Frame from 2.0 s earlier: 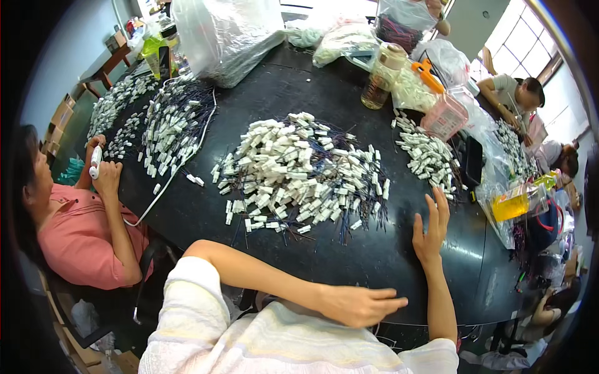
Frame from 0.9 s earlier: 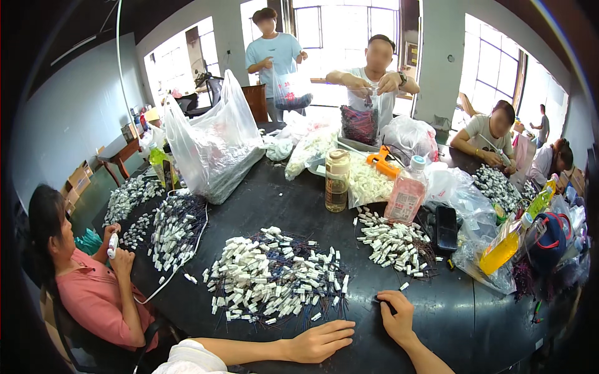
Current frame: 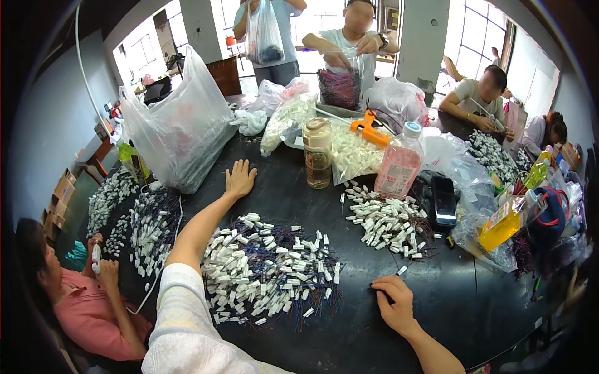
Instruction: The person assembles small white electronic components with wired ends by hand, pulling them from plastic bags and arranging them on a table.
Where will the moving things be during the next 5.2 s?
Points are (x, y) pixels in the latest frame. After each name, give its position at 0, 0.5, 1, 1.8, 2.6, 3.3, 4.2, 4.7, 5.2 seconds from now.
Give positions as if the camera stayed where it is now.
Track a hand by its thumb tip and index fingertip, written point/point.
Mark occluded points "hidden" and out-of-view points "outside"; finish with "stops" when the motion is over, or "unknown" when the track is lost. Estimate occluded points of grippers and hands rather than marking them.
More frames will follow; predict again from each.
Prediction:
white plastic bag of blue wires: (265, 39) (265, 39) (265, 39) (265, 39) (206, 148) (216, 167) (224, 159) stops
left hand: (255, 170)/(245, 158) (232, 165)/(230, 172) (213, 135)/(212, 133) (192, 21)/(152, 18) (183, 89)/(187, 93) (200, 190)/(218, 178) (183, 179)/(192, 165) (217, 173)/(226, 163) (222, 174)/(236, 158)
right hand: (381, 292)/(377, 287) (378, 291)/(375, 288) (376, 292)/(374, 290) (376, 294)/(374, 292) (380, 290)/(376, 289) (240, 154)/(224, 139) (264, 199)/(264, 194) (256, 226)/(246, 215) (366, 290)/(358, 283)

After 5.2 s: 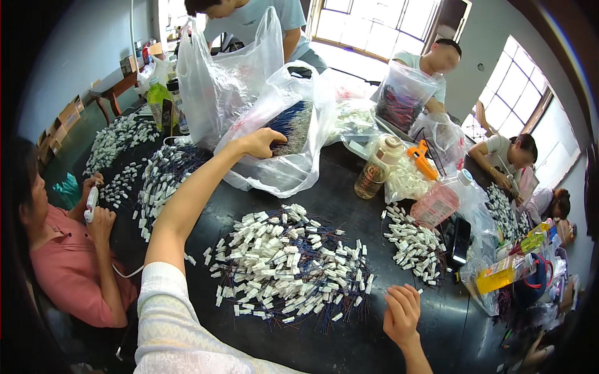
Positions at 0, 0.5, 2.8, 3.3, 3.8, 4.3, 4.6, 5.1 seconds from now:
bundle of blue wires: hidden hidden (271, 125) (267, 120) (265, 123) (266, 121) (268, 121) (262, 116)
left hand: (268, 153)/(286, 141) (269, 152)/(282, 142) (276, 125)/(276, 126) (268, 119)/(267, 120) (271, 122)/(273, 125) (271, 118)/(273, 122) (272, 118)/(273, 122) (267, 111)/(270, 115)
right hand: (392, 305)/(389, 297) (394, 306)/(393, 301) (390, 305)/(388, 302) (375, 274)/(375, 259) (266, 159)/(271, 142) (263, 169)/(267, 158) (260, 162)/(264, 149) (260, 168)/(268, 151)

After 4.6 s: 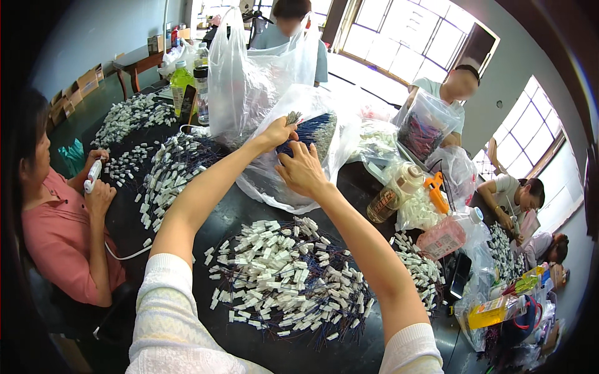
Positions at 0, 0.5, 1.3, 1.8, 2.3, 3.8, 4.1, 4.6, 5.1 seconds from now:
bundle of blue wires: (291, 126) (286, 120) (278, 122) (313, 131) (392, 175) (409, 328) (400, 324) (367, 320) (379, 334)
left hand: (296, 124)/(296, 128) (292, 116)/(295, 120) (266, 100)/(271, 103) (304, 108)/(312, 115) (410, 161)/(403, 155) (432, 337)/(444, 302) (423, 335)/(433, 305) (389, 286)/(380, 304) (401, 332)/(400, 330)
right hand: (278, 167)/(283, 154) (277, 173)/(287, 157) (290, 160)/(295, 152) (325, 148)/(302, 144) (392, 195)/(367, 171) (407, 326)/(405, 338) (401, 321)/(401, 331) (398, 333)/(403, 316) (368, 341)/(372, 329)

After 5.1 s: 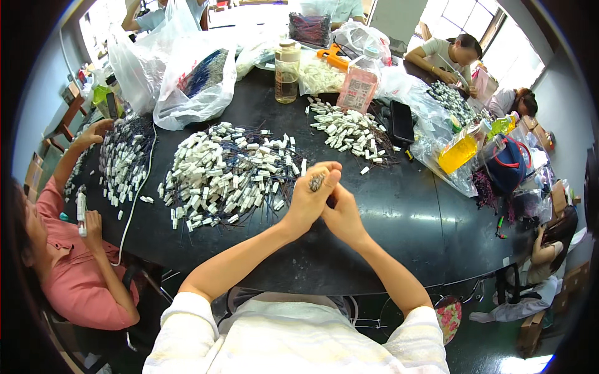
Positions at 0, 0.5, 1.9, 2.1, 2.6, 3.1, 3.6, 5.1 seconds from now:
bundle of blue wires: (320, 187) (367, 178) (359, 190) (365, 191) (378, 191) (377, 193) (360, 189) (360, 195)
small white wired connector: hidden hidden (329, 183) (335, 182) (350, 191) (342, 191) (334, 190) (332, 203)
left hand: (336, 173)/(341, 176) (315, 198)/(317, 173) (327, 182)/(331, 182) (329, 183)/(334, 183) (342, 192)/(346, 192) (349, 194)/(353, 195) (332, 158)/(333, 154) (330, 195)/(332, 190)
right hand: (315, 200)/(315, 188) (356, 180)/(354, 183) (349, 193)/(349, 190) (350, 196)/(352, 192) (362, 197)/(366, 195) (359, 198)/(362, 194) (351, 192)/(352, 192) (346, 200)/(348, 196)

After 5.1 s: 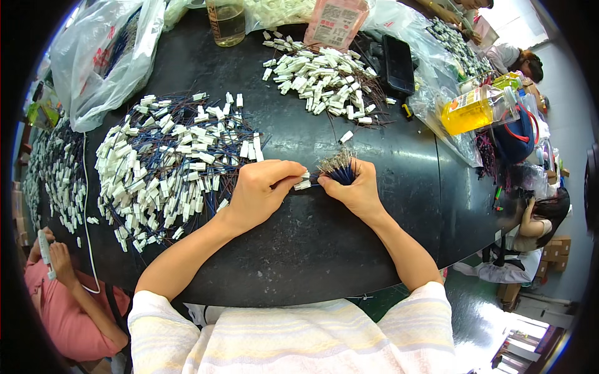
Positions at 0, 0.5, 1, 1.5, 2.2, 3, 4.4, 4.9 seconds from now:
bundle of blue wires: (341, 172) (339, 166) (340, 158) (342, 165) (345, 165) (337, 164) stops
small white wired connector: hidden hidden (289, 102) (297, 157) (300, 165) (304, 162) (303, 169) (305, 176)
small white wired connector: hidden hidden hidden (298, 100) (298, 100) (301, 100) (304, 161) (309, 170)
left hand: (297, 178)/(300, 171) (303, 141)/(302, 132) (289, 106)/(283, 102) (293, 162)/(293, 155) (295, 168)/(298, 164) (289, 119)/(292, 109) (296, 163)/(301, 157) (298, 171)/(305, 164)
right hand: (321, 180)/(323, 174) (322, 176)/(325, 170) (325, 167)/(326, 167) (323, 173)/(325, 168) stops

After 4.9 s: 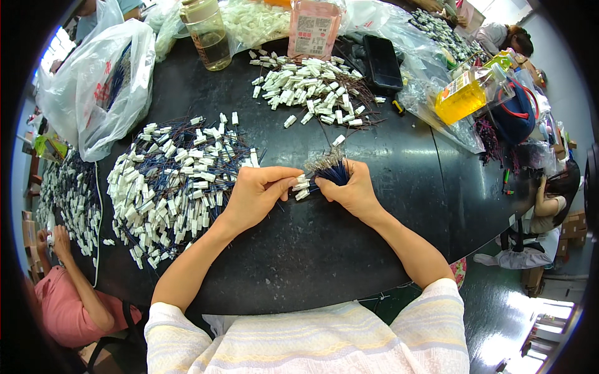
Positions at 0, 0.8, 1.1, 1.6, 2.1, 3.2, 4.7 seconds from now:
small white wired connector: (290, 121) (284, 120) (292, 162) (295, 177) (302, 177) hidden hidden
small white wired connector: (339, 140) (339, 140) (339, 140) (339, 140) (339, 140) (339, 140) (302, 150)
left hand: (294, 180)/(300, 173) (287, 122)/(284, 112) (290, 163)/(291, 159) (289, 179)/(293, 171) (295, 184)/(300, 177) (286, 172)/(289, 164) (296, 154)/(295, 150)

